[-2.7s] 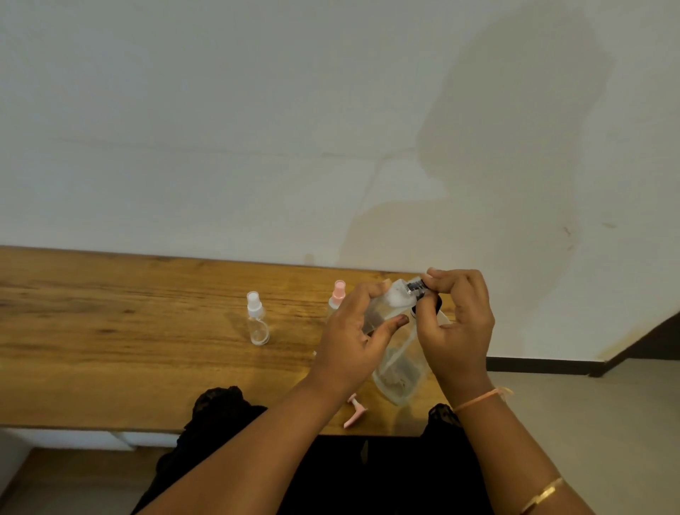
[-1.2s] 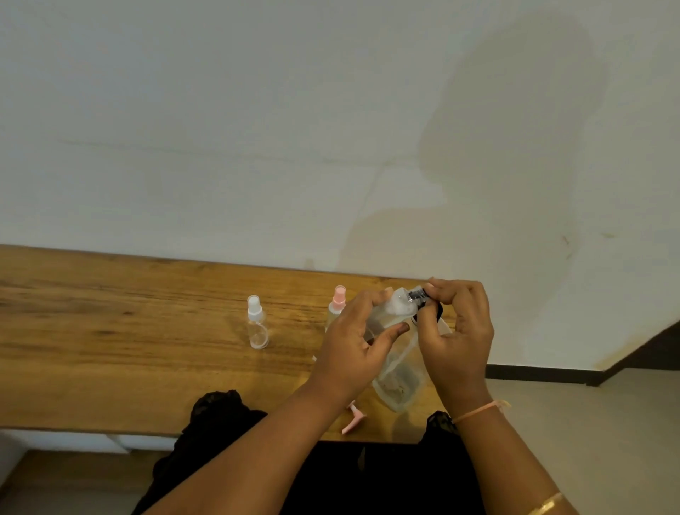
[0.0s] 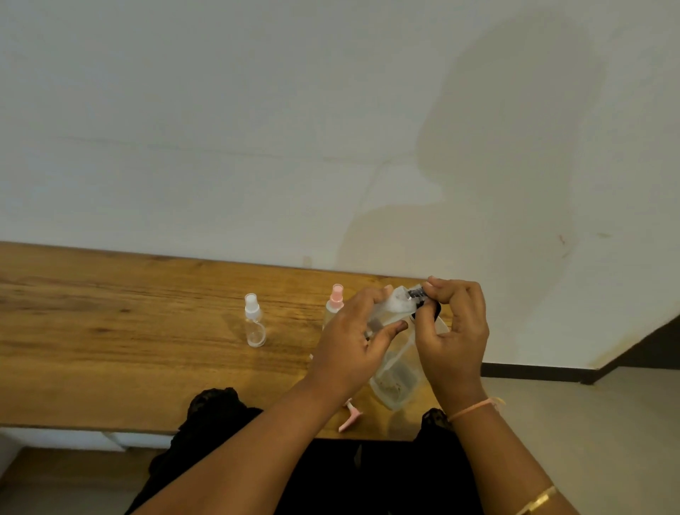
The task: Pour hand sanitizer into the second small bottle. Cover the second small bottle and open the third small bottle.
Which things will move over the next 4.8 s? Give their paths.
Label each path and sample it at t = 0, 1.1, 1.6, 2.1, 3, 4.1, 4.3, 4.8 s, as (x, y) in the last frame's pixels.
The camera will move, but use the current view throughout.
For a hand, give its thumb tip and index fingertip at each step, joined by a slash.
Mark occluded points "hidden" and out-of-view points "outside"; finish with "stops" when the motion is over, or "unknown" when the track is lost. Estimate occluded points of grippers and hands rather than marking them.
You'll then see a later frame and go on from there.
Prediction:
small frosted plastic bottle: (385, 312) (372, 308) (330, 307) (310, 313) (284, 320) (320, 336) (325, 334) (325, 333)
pink pump cap with tube: (351, 408) (351, 408) (351, 408) (339, 395) (347, 333) (336, 312) (338, 307) (337, 300)
left hand: (404, 323)/(393, 294) (396, 318)/(383, 287) (353, 313)/(339, 289) (332, 320)/(314, 293) (306, 329)/(292, 305) (342, 348)/(331, 316) (347, 345)/(335, 312) (349, 339)/(335, 310)
right hand: (433, 297)/(422, 287) (438, 293)/(432, 274) (440, 301)/(441, 274) (340, 371)/(332, 360) (344, 335)/(341, 317) (331, 318)/(344, 275) (331, 312)/(352, 268) (326, 311)/(354, 262)

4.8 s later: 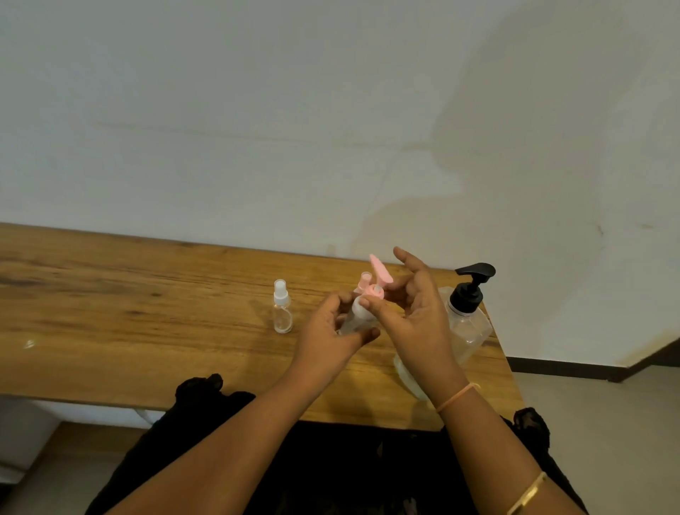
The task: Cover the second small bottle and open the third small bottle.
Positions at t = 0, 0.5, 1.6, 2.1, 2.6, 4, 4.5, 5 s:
small frosted plastic bottle: (357, 321) (356, 318) (356, 317) (368, 328) (366, 329) (356, 329) (342, 318) (336, 315)
pink pump cap with tube: (376, 286) (374, 285) (372, 288) (377, 285) (376, 285) (368, 289) (357, 287) (350, 283)
left hand: (382, 327)/(368, 297) (381, 327)/(365, 299) (379, 327)/(365, 303) (385, 333)/(381, 305) (384, 336)/(384, 309) (375, 333)/(376, 319) (364, 321)/(357, 299) (333, 345)/(315, 305)
right hand: (361, 298)/(391, 248) (360, 301)/(397, 244) (362, 296)/(377, 260) (367, 295)/(358, 281) (368, 294)/(361, 281) (359, 291)/(347, 292) (336, 298)/(350, 287) (331, 302)/(344, 288)

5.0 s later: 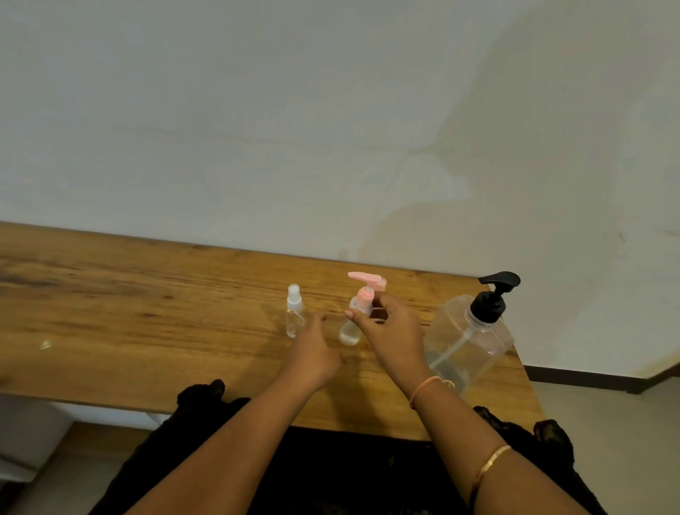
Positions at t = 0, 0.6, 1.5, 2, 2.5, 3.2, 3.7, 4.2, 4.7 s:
small frosted plastic bottle: (355, 323) (327, 303) (338, 308) stops
pink pump cap with tube: (367, 290) (334, 286) stops
small clear plastic bottle: (294, 321) (294, 321) (294, 312) (333, 345) (362, 332) (366, 323) stops
white spray cap with tube: (293, 294) (293, 294) (294, 293) (335, 318) (384, 311) (393, 296) stops
left hand: (347, 352)/(329, 311) (296, 356)/(299, 331) (314, 319)/(294, 296) (352, 339)/(337, 321) (393, 333)/(373, 316) (392, 324)/(379, 306) stops
right hand: (346, 308)/(359, 294) (326, 302)/(334, 294) (351, 328)/(349, 332) (345, 319)/(350, 307) (358, 310)/(376, 313) (371, 299)/(382, 275) (363, 301)/(403, 265) (366, 303)/(404, 270) (373, 306)/(393, 275)

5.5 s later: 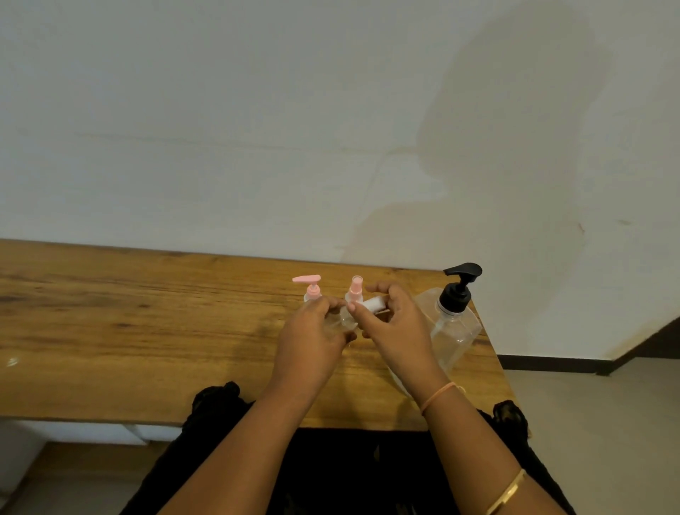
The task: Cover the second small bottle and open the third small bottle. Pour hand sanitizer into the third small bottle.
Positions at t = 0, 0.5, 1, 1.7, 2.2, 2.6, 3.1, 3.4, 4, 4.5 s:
small clear plastic bottle: (338, 320) (337, 321) (302, 310) (287, 301) (290, 304) (292, 305) (317, 308) (373, 314) (420, 297) (419, 295)
white spray cap with tube: (371, 306) (368, 304) (392, 280) (358, 337) (350, 362) (350, 364) (370, 361) stops
left hand: (355, 325)/(345, 295) (353, 326)/(345, 298) (316, 313)/(301, 291) (305, 306)/(284, 285) (308, 309)/(288, 288) (312, 312)/(292, 290) (340, 312)/(320, 292) (399, 320)/(388, 293) (447, 304)/(418, 267) (447, 303)/(431, 263)
right hand: (347, 301)/(363, 283) (351, 309)/(356, 296) (380, 282)/(386, 269) (357, 331)/(352, 315) (359, 361)/(355, 361) (355, 359)/(355, 359) (376, 297)/(366, 280) (454, 267)/(442, 250) (465, 283)/(461, 262) (460, 290)/(456, 277)

